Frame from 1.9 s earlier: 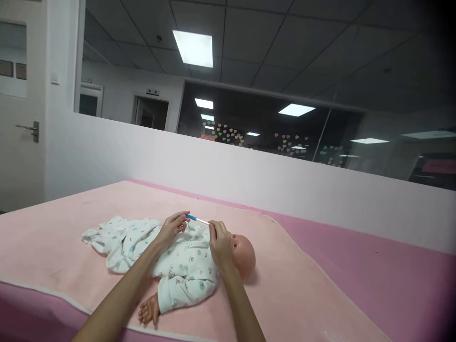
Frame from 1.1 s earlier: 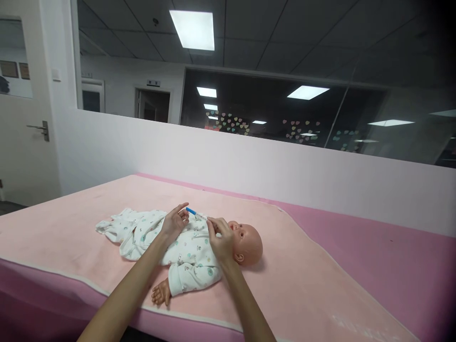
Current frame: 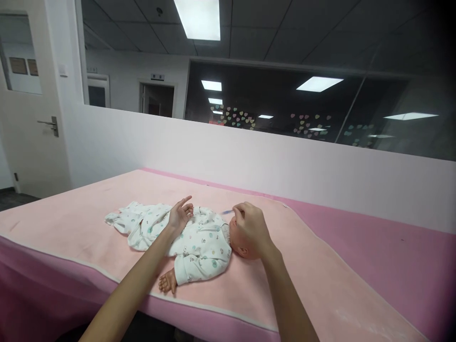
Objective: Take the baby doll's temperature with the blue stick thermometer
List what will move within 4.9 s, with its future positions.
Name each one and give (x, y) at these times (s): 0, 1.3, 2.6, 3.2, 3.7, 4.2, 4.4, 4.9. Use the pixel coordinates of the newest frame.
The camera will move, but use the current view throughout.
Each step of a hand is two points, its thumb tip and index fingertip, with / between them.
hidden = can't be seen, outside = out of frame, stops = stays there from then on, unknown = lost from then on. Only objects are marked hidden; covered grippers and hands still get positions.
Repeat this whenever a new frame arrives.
blue stick thermometer: (228, 212) (241, 275) (237, 265) stops
left hand: (186, 201)/(191, 198) (218, 232)/(221, 232) (215, 226)/(219, 226) (206, 222)/(207, 228) (201, 231)/(201, 229) (202, 229)/(198, 228) (201, 228)/(200, 228) (201, 228)/(204, 226)
right hand: (241, 206)/(240, 211) (249, 288)/(246, 292) (218, 232)/(213, 222) (220, 231)/(214, 225) (218, 233)/(212, 227) (215, 231)/(209, 226) (204, 231)/(203, 228) (206, 227)/(203, 229)

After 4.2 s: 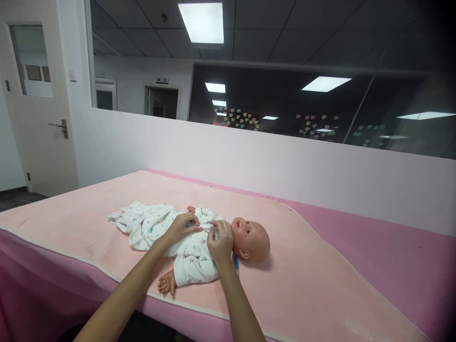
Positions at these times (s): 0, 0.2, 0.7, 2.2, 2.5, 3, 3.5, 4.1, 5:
blue stick thermometer: (237, 265) (237, 265) (237, 265) (237, 265) (237, 265) (237, 265) (237, 265) (236, 265) (217, 218)
left hand: (202, 228)/(198, 227) (201, 227)/(201, 228) (201, 227)/(205, 226) (185, 231)/(188, 229) (183, 230)/(190, 227) (182, 229)/(185, 230) (189, 210)/(193, 204) (219, 229)/(222, 227) (213, 212)/(216, 213)
right hand: (215, 230)/(210, 225) (205, 230)/(203, 227) (206, 227)/(204, 228) (207, 225)/(205, 227) (207, 225)/(205, 227) (207, 225)/(205, 227) (210, 226)/(207, 228) (242, 267)/(243, 267) (230, 225)/(224, 225)

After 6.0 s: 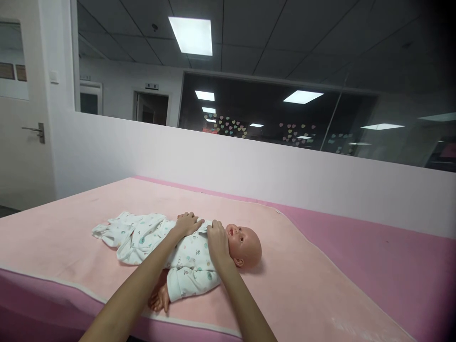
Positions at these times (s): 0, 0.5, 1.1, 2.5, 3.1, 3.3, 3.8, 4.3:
right hand: (214, 231)/(208, 235) (253, 224)/(248, 222) (254, 221)/(246, 223) (248, 224)/(239, 227) (249, 224)/(243, 224) (248, 224)/(240, 229) (251, 224)/(250, 218) (248, 224)/(241, 226)

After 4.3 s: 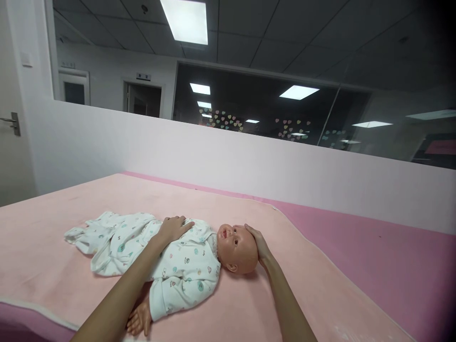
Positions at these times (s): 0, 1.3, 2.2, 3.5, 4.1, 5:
left hand: (193, 223)/(186, 226) (193, 219)/(193, 211) (199, 217)/(197, 229) (198, 219)/(195, 232) (181, 228)/(181, 224) (181, 223)/(178, 220)
right hand: (244, 224)/(237, 226) (245, 224)/(238, 231) (205, 228)/(204, 227) (227, 232)/(223, 243) (225, 238)/(220, 243) (222, 237)/(219, 241)

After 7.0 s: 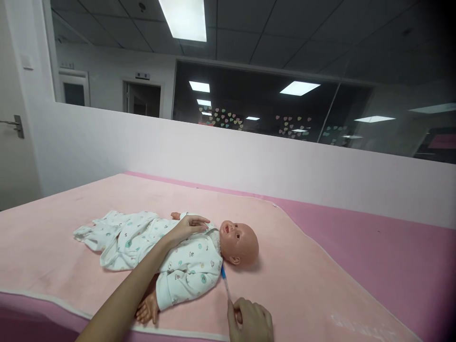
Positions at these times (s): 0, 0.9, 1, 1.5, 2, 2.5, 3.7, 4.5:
blue stick thermometer: (226, 283) (230, 308) stops
left hand: (208, 228)/(211, 222) (207, 230)/(210, 227) (207, 231)/(210, 227) (207, 239)/(214, 233) (205, 238)/(213, 225) (205, 236)/(213, 225) (202, 238)/(212, 229) (206, 241)/(213, 228)
right hand: (231, 299)/(236, 316) (212, 239)/(203, 232) (211, 238)/(203, 233) (210, 237)/(205, 232) (211, 238)/(204, 232) (210, 237)/(204, 234) (210, 239)/(204, 243) (212, 238)/(204, 238)

